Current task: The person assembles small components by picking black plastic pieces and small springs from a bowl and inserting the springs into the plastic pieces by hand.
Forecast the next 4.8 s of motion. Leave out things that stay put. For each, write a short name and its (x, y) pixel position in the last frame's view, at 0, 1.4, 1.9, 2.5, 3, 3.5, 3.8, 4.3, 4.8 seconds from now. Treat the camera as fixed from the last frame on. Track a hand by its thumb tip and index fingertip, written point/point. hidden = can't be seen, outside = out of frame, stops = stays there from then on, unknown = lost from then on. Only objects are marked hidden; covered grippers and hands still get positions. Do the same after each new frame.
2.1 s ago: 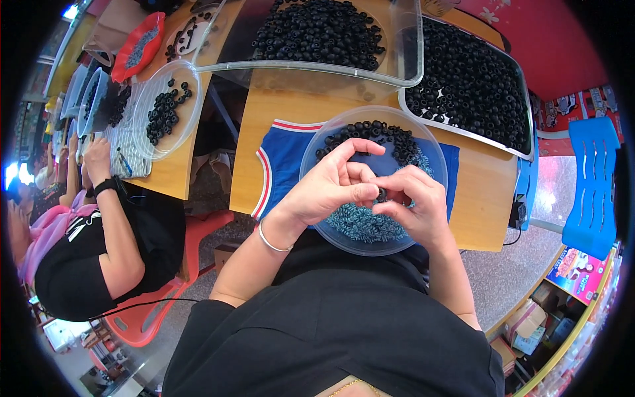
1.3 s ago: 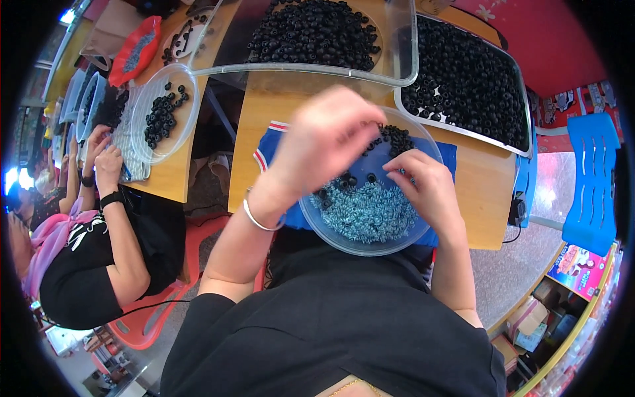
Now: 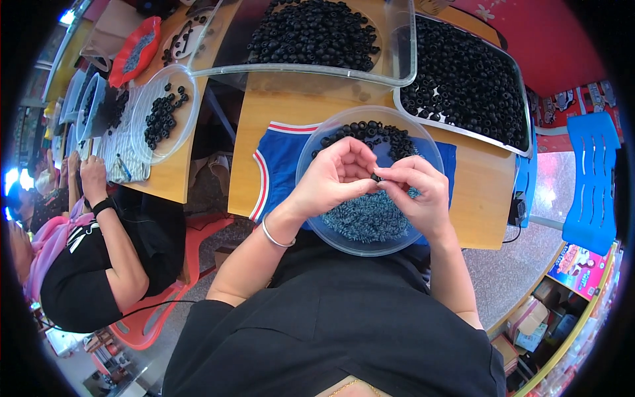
left hand: (375, 181)/(376, 154) (366, 171)/(377, 160) (368, 174)/(372, 164) (372, 176)/(378, 164) (379, 179)/(385, 141) (362, 107)/(363, 97) (369, 154)/(376, 146) (373, 168)/(375, 157) (363, 164)/(366, 158)
right hand: (385, 181)/(381, 166) (389, 178)/(389, 165) (380, 185)/(386, 173) (375, 197)/(381, 174) (374, 197)/(376, 169) (396, 165)/(394, 158) (402, 163)/(399, 154) (401, 175)/(397, 169) (386, 175)/(387, 168)

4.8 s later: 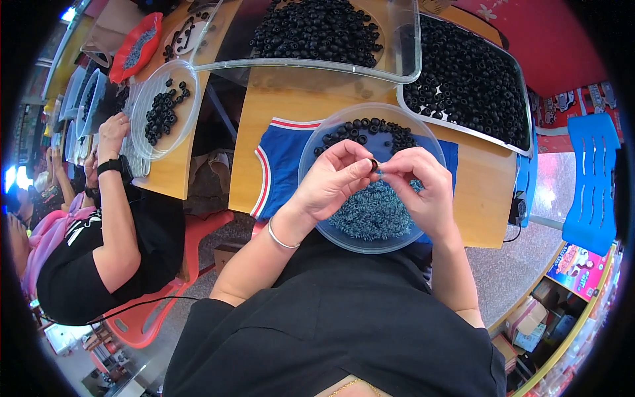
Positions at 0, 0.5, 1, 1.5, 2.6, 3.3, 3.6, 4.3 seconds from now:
black plastic piece: (373, 165) (380, 174) (373, 164) (375, 170) (383, 180) (380, 188) (383, 190) hidden
left hand: (366, 160)/(370, 154) (372, 167)/(380, 159) (366, 160)/(375, 150) (366, 163)/(383, 153) (376, 177)/(387, 164) (378, 176)/(384, 153) (380, 185)/(387, 149) (382, 145)/(385, 132)
right hand: (389, 172)/(390, 164) (387, 174)/(395, 163) (395, 150)/(391, 142) (403, 162)/(401, 149) (383, 188)/(396, 178) (373, 202)/(380, 175) (371, 201)/(381, 182) (401, 168)/(396, 160)

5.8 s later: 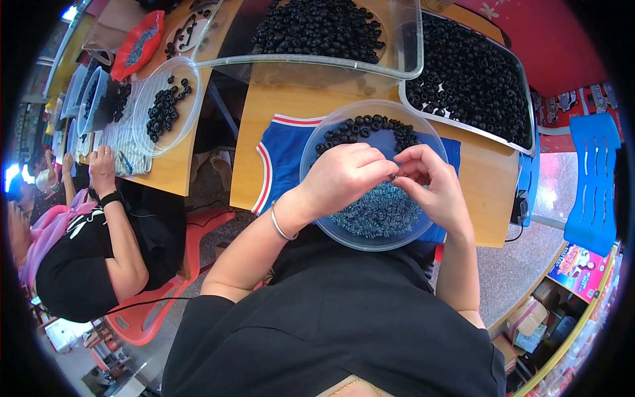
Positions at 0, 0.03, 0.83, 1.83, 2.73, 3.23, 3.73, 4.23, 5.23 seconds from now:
tangled small metal springs: (393, 177) (393, 177) (400, 167) (396, 168) (389, 173) (393, 174) (389, 166) (391, 171) (390, 162)
left hand: (388, 176)/(391, 167) (388, 176)/(390, 168) (391, 165)/(388, 172) (394, 172)/(385, 169) (387, 160)/(377, 187) (395, 173)/(388, 172) (389, 164)/(385, 172) (395, 177)/(384, 161) (384, 154)/(381, 177)

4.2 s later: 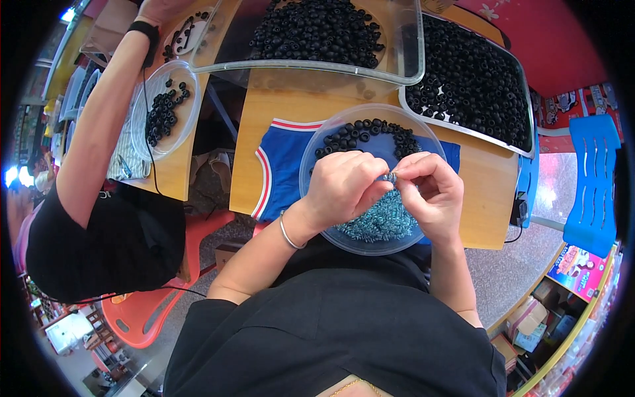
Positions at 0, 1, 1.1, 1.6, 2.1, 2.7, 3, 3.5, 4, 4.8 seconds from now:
tangled small metal springs: (391, 177) (390, 168) (387, 166) (385, 165) (387, 175) (380, 186) (377, 184) (371, 182) (370, 162) (380, 175)
left hand: (395, 183)/(383, 167) (384, 161)/(380, 183) (382, 156)/(377, 184) (391, 164)/(379, 175) (386, 169)/(374, 175) (384, 170)/(371, 190) (387, 184)/(381, 185) (372, 162)/(363, 190) (364, 150)/(373, 158) (383, 185)/(377, 171)
right hand: (400, 179)/(402, 172) (400, 176)/(406, 172) (399, 177)/(404, 171) (402, 174)/(405, 168) (393, 178)/(402, 173) (391, 190)/(401, 188) (388, 191)/(400, 188) (399, 177)/(407, 173) (385, 162)/(384, 142) (387, 176)/(390, 167)

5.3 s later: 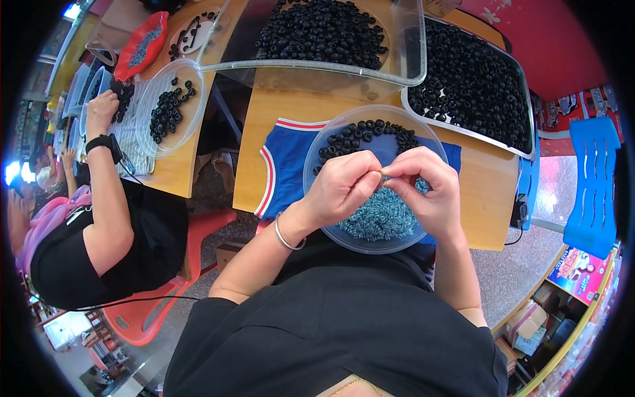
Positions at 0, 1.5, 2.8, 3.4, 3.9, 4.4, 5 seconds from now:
tangled small metal springs: (384, 177) (390, 176) (391, 167) (388, 173) (392, 175) (425, 164) (424, 163)
left hand: (380, 173)/(378, 179) (389, 181)/(387, 170) (387, 163)/(383, 168) (386, 166)/(378, 172) (368, 150)/(365, 175) (383, 162)/(377, 153) (369, 166)/(372, 152)
right hand: (389, 180)/(390, 169) (393, 180)/(395, 169) (394, 168)/(399, 159) (383, 174)/(393, 170) (388, 173)/(395, 167) (426, 167)/(429, 156) (429, 170)/(429, 158)

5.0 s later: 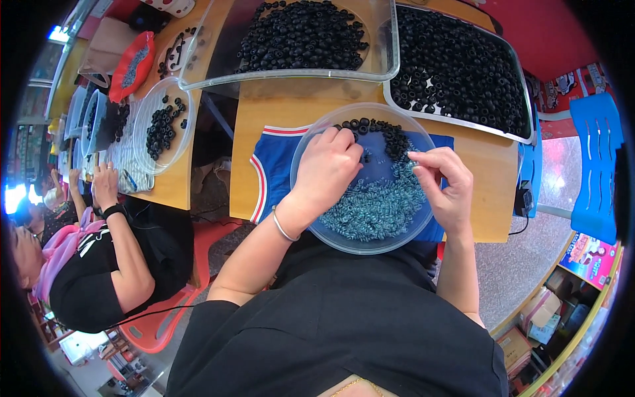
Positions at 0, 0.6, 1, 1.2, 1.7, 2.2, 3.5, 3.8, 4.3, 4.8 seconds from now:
black plastic piece: hidden (364, 167) (365, 169) (358, 166) (345, 158) (362, 168) (363, 177) (371, 180) hidden hidden
left hand: (359, 166)/(360, 152) (357, 164)/(363, 152) (356, 165)/(359, 154) (350, 160)/(354, 154) (334, 149)/(346, 143) (350, 161)/(360, 154) (356, 165)/(356, 151) (365, 170)/(365, 145) (343, 120)/(347, 105) (351, 151)/(356, 139)
right hand: (418, 166)/(416, 153) (386, 173)/(382, 156) (378, 172)/(377, 162) (378, 165)/(381, 156) (377, 166)/(374, 158) (376, 176)/(375, 165) (367, 185)/(364, 162) (372, 184)/(369, 161) (392, 160)/(386, 140) (374, 166)/(375, 155)

